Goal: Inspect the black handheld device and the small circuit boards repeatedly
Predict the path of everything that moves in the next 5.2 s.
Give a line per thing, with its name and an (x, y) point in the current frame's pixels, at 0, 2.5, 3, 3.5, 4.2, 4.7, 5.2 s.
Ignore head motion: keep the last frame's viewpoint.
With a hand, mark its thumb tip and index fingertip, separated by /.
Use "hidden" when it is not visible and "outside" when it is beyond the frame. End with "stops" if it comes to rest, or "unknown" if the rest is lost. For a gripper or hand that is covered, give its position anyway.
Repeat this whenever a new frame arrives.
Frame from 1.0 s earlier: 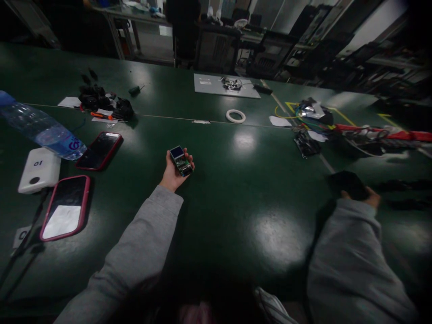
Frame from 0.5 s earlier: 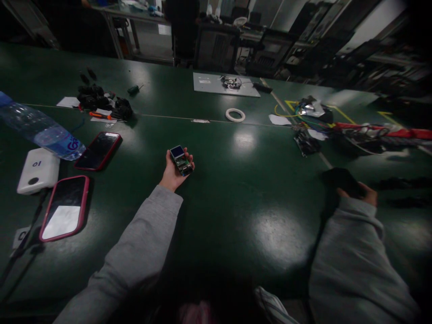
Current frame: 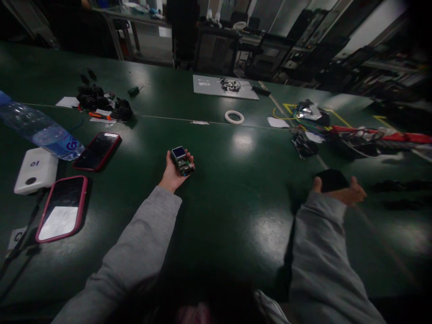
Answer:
small green circuit board with screen: (182, 162) (351, 178) hidden hidden hidden hidden hidden
black handheld device casing: (332, 180) (326, 180) (310, 174) (293, 168) (193, 161) (194, 162) (195, 165)
left hand: (171, 150)/(185, 150) (195, 157)/(207, 155) (194, 157)/(205, 154) (196, 158)/(205, 155) (194, 165)/(191, 158) (196, 165)/(192, 159) (198, 170)/(188, 158)
right hand: (301, 174)/(341, 173) (335, 181)/(360, 173) unknown

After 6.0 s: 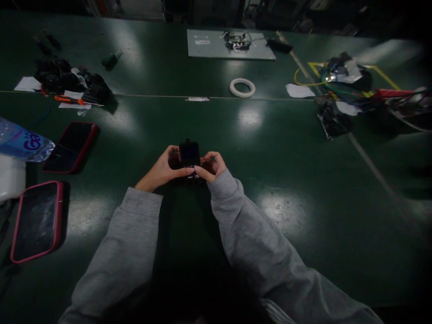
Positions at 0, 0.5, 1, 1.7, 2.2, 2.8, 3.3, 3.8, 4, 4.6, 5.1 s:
small green circuit board with screen: hidden hidden hidden hidden hidden hidden (194, 145) (182, 156) (181, 157) hidden hidden
black handheld device casing: (190, 160) (193, 159) (191, 159) (189, 161) (190, 160) (192, 154) (192, 155) (182, 155) (182, 157) (191, 158) (183, 160)
left hand: (193, 171)/(185, 153) (189, 162)/(185, 152) (193, 165)/(185, 152) (191, 169)/(185, 151) (190, 170)/(185, 152) (190, 161)/(186, 147) (196, 153)/(198, 149) (168, 140)/(192, 142) (164, 141)/(194, 143) (172, 142)/(191, 144) (170, 142)/(196, 146)
right hand: (195, 167)/(207, 160) (196, 165)/(210, 161) (195, 167)/(208, 161) (193, 171)/(207, 161) (194, 170)/(207, 161) (194, 163)/(209, 158) (189, 170)/(200, 157) (205, 156)/(202, 157) (197, 159)/(188, 161) (184, 172)/(202, 152) (175, 179)/(187, 154)

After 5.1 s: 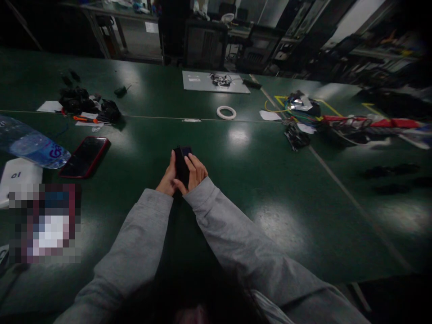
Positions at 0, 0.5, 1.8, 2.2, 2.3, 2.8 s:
black handheld device casing: (183, 165) (186, 164) (198, 159) (200, 157) (195, 161) (192, 160)
left hand: (174, 150)/(193, 154) (173, 151)/(190, 153) (161, 151)/(177, 146) stops
right hand: (178, 178)/(187, 157) (179, 177)/(198, 156) (198, 170)/(201, 154) (207, 159)/(208, 155) (209, 158)/(207, 156) (208, 158)/(199, 163)

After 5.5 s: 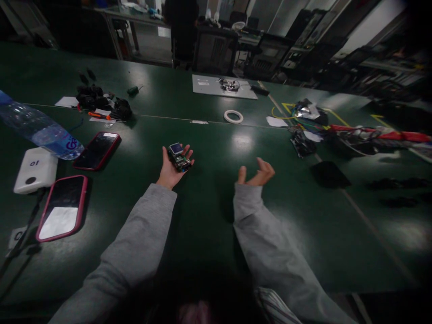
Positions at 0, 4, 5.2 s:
black handheld device casing: (329, 175) hidden (198, 159)
left hand: (164, 146)/(181, 144) (184, 149)/(195, 151) (196, 167)/(193, 154)

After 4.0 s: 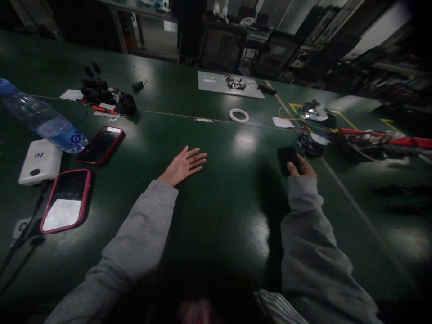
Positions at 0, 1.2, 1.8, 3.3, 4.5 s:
left hand: (189, 146)/(200, 149) (200, 165)/(198, 152) (202, 166)/(198, 153) (198, 164)/(198, 152) (201, 166)/(198, 154)

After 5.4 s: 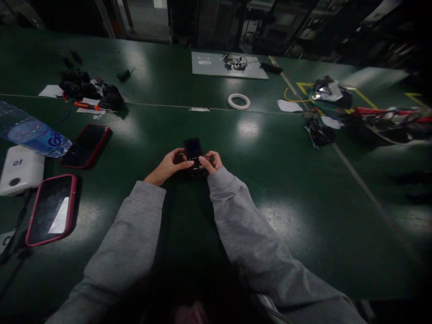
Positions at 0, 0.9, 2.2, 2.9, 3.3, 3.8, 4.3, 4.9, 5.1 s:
black handheld device casing: (194, 156) (191, 150) (187, 153) (183, 158) (174, 155) (171, 156) (175, 154) (216, 143) (203, 151)
left hand: (192, 163)/(189, 151) (174, 139)/(194, 143) (170, 139)/(191, 140) (166, 141)/(188, 145) (163, 143)/(182, 143) (160, 141)/(183, 143) (159, 141)/(183, 144) (154, 142)/(171, 138) (155, 142)/(172, 140)
right hand: (201, 157)/(208, 156) (189, 164)/(200, 150) (189, 164)/(200, 147) (181, 173)/(198, 149) (174, 184)/(180, 161) (169, 183)/(176, 157) (171, 182)/(184, 160) (207, 161)/(221, 143) (203, 162)/(206, 145)

